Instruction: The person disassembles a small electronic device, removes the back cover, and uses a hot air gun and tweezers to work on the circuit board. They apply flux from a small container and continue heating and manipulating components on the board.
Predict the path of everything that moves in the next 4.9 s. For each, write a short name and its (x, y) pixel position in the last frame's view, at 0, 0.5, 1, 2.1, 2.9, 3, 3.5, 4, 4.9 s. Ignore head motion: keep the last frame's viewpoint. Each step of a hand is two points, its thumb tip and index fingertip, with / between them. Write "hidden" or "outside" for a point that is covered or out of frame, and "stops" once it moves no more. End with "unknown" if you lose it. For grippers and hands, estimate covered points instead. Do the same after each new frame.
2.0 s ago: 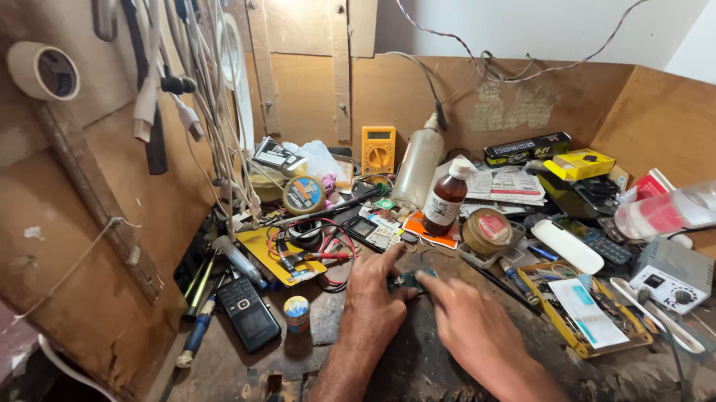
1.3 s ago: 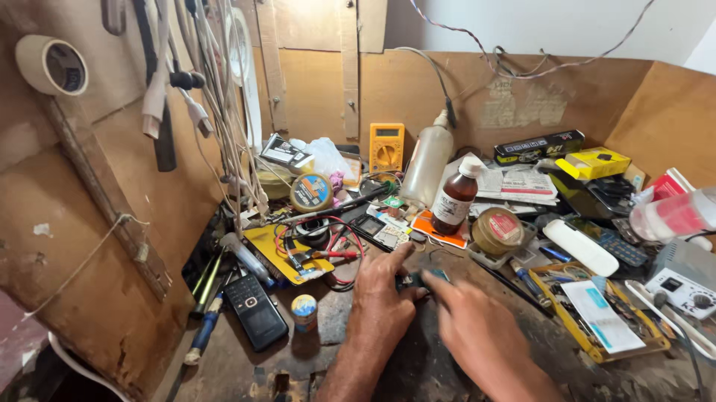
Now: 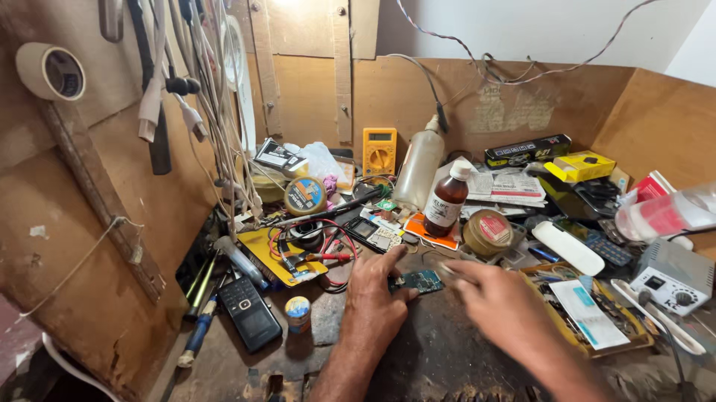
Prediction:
green and white toothbrush: (450, 271) (477, 276) stops
blue-handled screwdriver: (517, 279) (517, 279) (517, 279) (517, 279) (513, 260) (512, 258) (569, 273) (451, 297) (448, 292)
left hand: (413, 294)/(403, 249) (415, 297)/(398, 247) (412, 295)/(397, 247) (400, 253)/(398, 241) (409, 264)/(401, 255) (409, 265)/(401, 254) (411, 286)/(408, 250) (410, 289)/(392, 234) (408, 287)/(393, 236)
right hand: (456, 284)/(448, 266) (486, 296)/(482, 270) (490, 298)/(491, 279) (563, 266)/(569, 263) (503, 272)/(522, 270) (504, 262)/(525, 263) (570, 282)/(565, 260) (457, 307)/(456, 289) (450, 301)/(451, 285)

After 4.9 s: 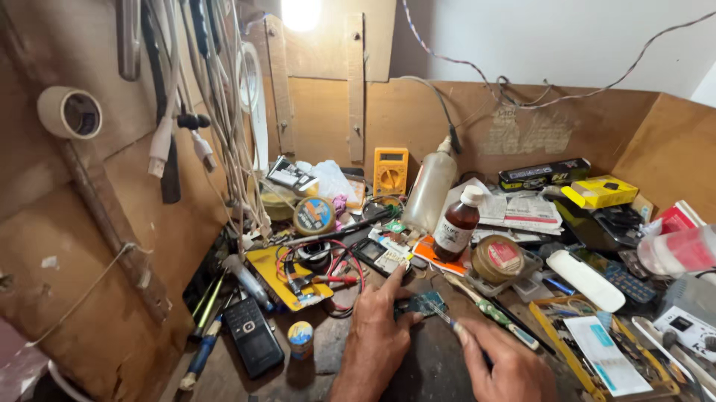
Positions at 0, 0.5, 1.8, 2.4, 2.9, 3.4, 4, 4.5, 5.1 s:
blue-handled screwdriver: (454, 326) (448, 331) (574, 270) (521, 280) (467, 291) (547, 259) (503, 325) (455, 312) (472, 309)
yellowish flux jar: (496, 262) (496, 262) (496, 262) (503, 253) (415, 290) (422, 293) (410, 301) stops
round jar lid with red label: (503, 255) (503, 255) (503, 255) (513, 248) (432, 288) (520, 255) (509, 271) stops
left hand: (414, 318)/(400, 264) (416, 320)/(393, 261) (425, 304)/(408, 263) (424, 304)/(413, 273) (401, 278)/(423, 269) (402, 276)/(429, 278) (381, 271)/(422, 264) (381, 270)/(429, 267) (380, 268)/(420, 287)
right hand: (457, 334)/(459, 317) (452, 339)/(449, 315) (577, 276)/(552, 269) (485, 267)/(523, 254) (412, 314)/(430, 274) (494, 273)/(542, 244) (491, 336)/(491, 315) (440, 315)/(445, 293) (475, 316)/(473, 305)

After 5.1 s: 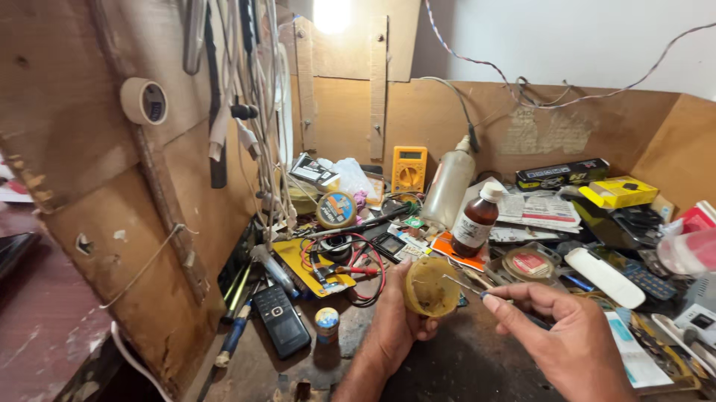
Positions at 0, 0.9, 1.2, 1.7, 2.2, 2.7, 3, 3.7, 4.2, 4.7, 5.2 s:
blue-handled screwdriver: (492, 299) (489, 321) (491, 321) (495, 322) (490, 320) (487, 324) (492, 323) (483, 313) (478, 316) (487, 315) (488, 330)
left hand: (401, 259)/(440, 279) (397, 257)/(426, 285) stops
right hand: (495, 306)/(492, 297) (482, 322)/(496, 323) (481, 320)/(494, 320) (482, 321)/(494, 313) (477, 319)/(489, 310) (476, 322)/(490, 314) (485, 325)/(496, 315) (472, 312)/(483, 304) (470, 321)/(475, 306) (480, 321)/(481, 300) (484, 332)/(490, 313)

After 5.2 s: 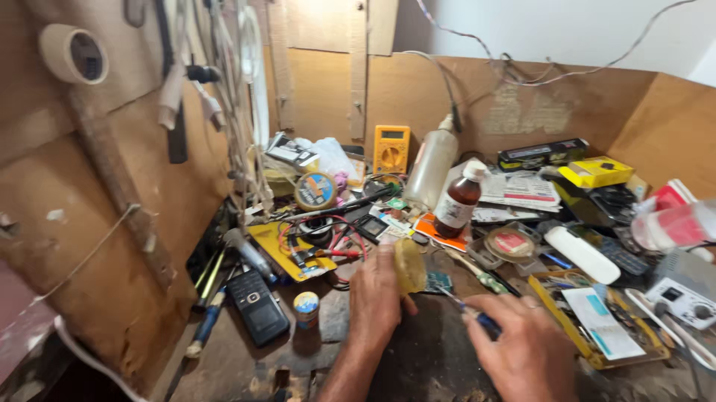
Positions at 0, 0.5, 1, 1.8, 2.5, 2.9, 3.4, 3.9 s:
blue-handled screwdriver: (469, 312) (467, 311) (596, 271) (548, 237) (453, 264) (553, 247) (548, 226) (535, 275)
yellowish flux jar: (408, 266) (408, 266) (394, 261) (416, 263) (414, 267) (512, 235) (501, 236) (501, 236)
round jar lid with red label: (509, 242) (509, 242) (509, 242) (518, 226) (430, 266) (533, 231) (505, 223) (505, 223)
left hand: (382, 240)/(409, 263) (381, 240)/(409, 273) (362, 237)/(401, 265) (387, 243)/(415, 255) (388, 246)/(416, 246) (387, 242)/(411, 247) stops
right hand: (465, 314)/(471, 295) (470, 321)/(475, 300) (608, 273)/(589, 264) (497, 234)/(533, 213) (411, 287)/(432, 232) (498, 253)/(536, 214) (513, 234)/(559, 198) (537, 271)/(545, 265)

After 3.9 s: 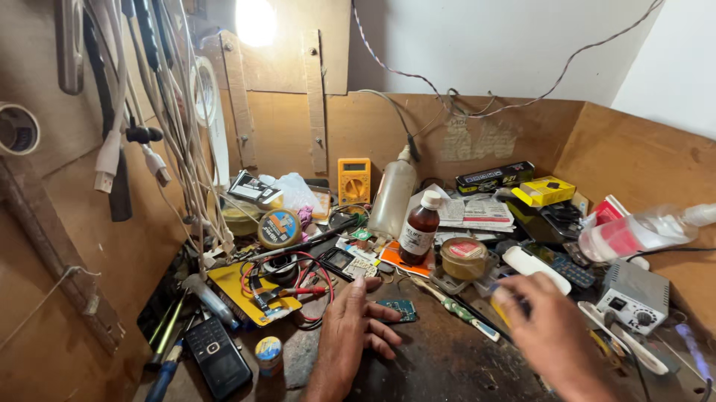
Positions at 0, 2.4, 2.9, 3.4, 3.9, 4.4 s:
blue-handled screwdriver: (498, 297) hidden hidden (476, 298) stops
hot air gun with red hose: hidden outside hidden hidden hidden (470, 327)
left hand: (356, 281)/(378, 283) outside unknown

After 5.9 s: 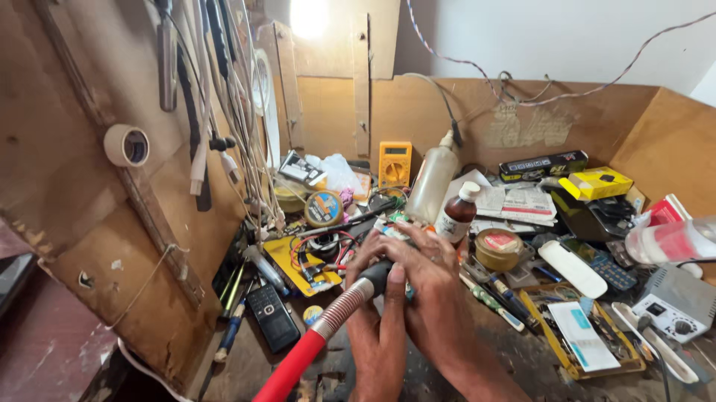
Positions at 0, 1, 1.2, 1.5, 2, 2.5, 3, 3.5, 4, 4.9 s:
hot air gun with red hose: (383, 274) (389, 255) (388, 254) (390, 248) (397, 244) (400, 236) (387, 238) (408, 248) (393, 236) (399, 248)
left hand: (397, 272)/(375, 244) (403, 215)/(404, 241) (404, 214)/(402, 241) (410, 215)/(408, 240) (420, 211)/(415, 238) (418, 203)/(417, 228) (407, 207)/(406, 230) (422, 210)/(422, 233) (412, 200)/(414, 228) (416, 205)/(412, 232)
right hand: (389, 283)/(384, 242) (438, 303)/(442, 273) (440, 299)/(443, 272) (448, 295)/(445, 281) (454, 294)/(454, 282) (451, 294)/(453, 284) (451, 291)/(452, 283) (450, 292)/(452, 284) (451, 295)/(451, 282) (460, 287)/(458, 267)

